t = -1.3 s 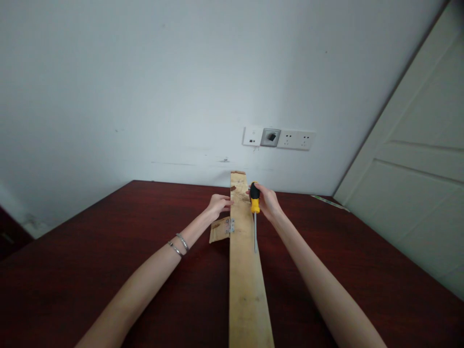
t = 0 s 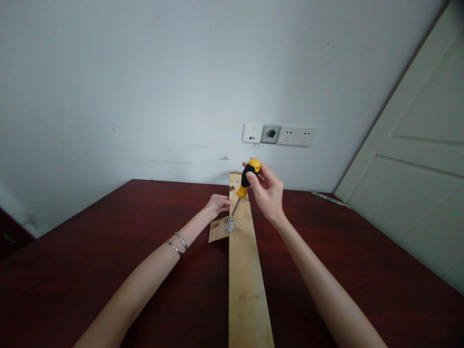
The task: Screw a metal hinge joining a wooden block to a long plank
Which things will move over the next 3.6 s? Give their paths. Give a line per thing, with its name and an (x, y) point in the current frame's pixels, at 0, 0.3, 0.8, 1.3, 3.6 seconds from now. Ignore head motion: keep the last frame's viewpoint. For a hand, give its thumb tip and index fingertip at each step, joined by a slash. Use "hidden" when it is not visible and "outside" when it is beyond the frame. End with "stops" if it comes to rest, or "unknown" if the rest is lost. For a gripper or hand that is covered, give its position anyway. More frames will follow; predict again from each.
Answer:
yellow and black screwdriver: (243, 192) (241, 194) (239, 196) (238, 197) (233, 201)
right hand: (249, 174)/(249, 160) (245, 177)/(245, 163) (243, 179)/(243, 165) (241, 181)/(240, 166) (239, 184)/(230, 174)

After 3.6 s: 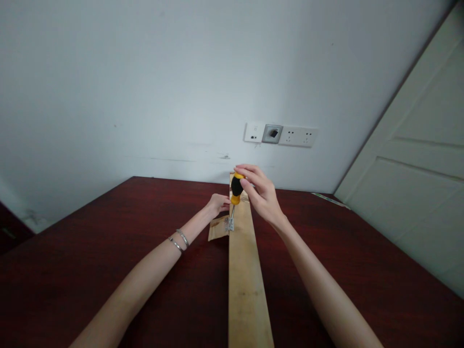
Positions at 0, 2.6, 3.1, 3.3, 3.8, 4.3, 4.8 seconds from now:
right hand: (241, 182)/(233, 172) (239, 185)/(234, 169) (244, 184)/(235, 172) (237, 187)/(234, 174) (235, 189)/(234, 173) stops

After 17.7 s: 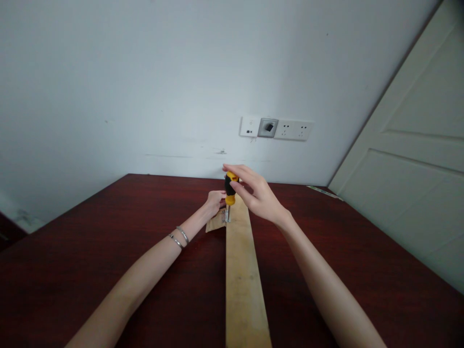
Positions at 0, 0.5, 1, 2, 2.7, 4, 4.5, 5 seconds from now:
yellow and black screwdriver: (230, 199) (231, 199) (231, 198) (233, 198) (273, 216) (268, 224) stops
right hand: (232, 184)/(220, 170) (235, 186)/(222, 168) (226, 191)/(221, 169) (231, 188)/(236, 160) (264, 199)/(265, 193) (258, 197)/(261, 190) (240, 195)/(240, 197) (239, 197)/(237, 197)

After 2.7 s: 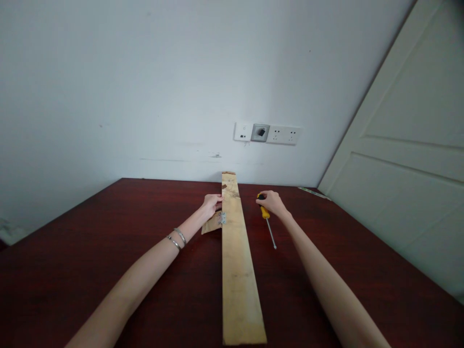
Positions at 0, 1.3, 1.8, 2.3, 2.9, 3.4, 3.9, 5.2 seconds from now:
small wooden block with hinge: (212, 223) (212, 223) (212, 223) (211, 221) (211, 217) (210, 217) (209, 214) (230, 214)
left hand: (226, 199)/(224, 195) (225, 199)/(223, 195) (226, 198)/(225, 194) (225, 197)/(224, 194) (227, 193)/(226, 194) (215, 204)/(215, 195) (204, 230)/(210, 209) (240, 224)/(249, 203)
right hand: (258, 201)/(259, 195) (252, 199)/(255, 192) (235, 197)/(235, 200) (234, 200)/(232, 199) (236, 196)/(234, 196) stops

